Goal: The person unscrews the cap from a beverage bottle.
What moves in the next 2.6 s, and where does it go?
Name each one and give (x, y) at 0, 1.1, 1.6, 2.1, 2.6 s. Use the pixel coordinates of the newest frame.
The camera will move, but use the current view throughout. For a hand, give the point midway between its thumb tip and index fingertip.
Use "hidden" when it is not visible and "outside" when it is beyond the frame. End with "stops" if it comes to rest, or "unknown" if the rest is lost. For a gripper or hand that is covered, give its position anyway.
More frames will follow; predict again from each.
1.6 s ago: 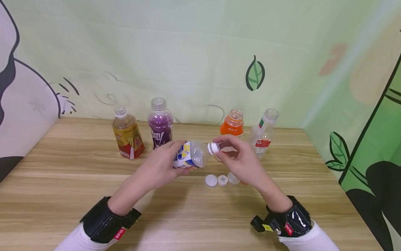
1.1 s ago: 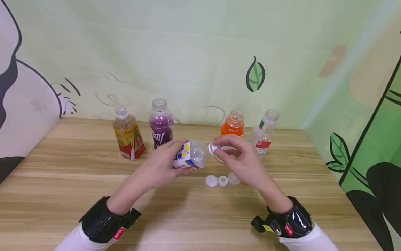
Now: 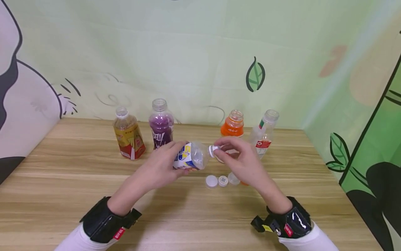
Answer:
clear plastic bottle with blue, white and yellow label: (187, 156) (186, 154) (190, 150) (196, 143) (199, 140)
small white bottle cap: (215, 150) (220, 145) (228, 152) (242, 165) (257, 173)
left hand: (188, 155) (187, 152) (191, 150) (196, 145) (199, 139)
right hand: (211, 147) (216, 145) (222, 150) (234, 163) (247, 169)

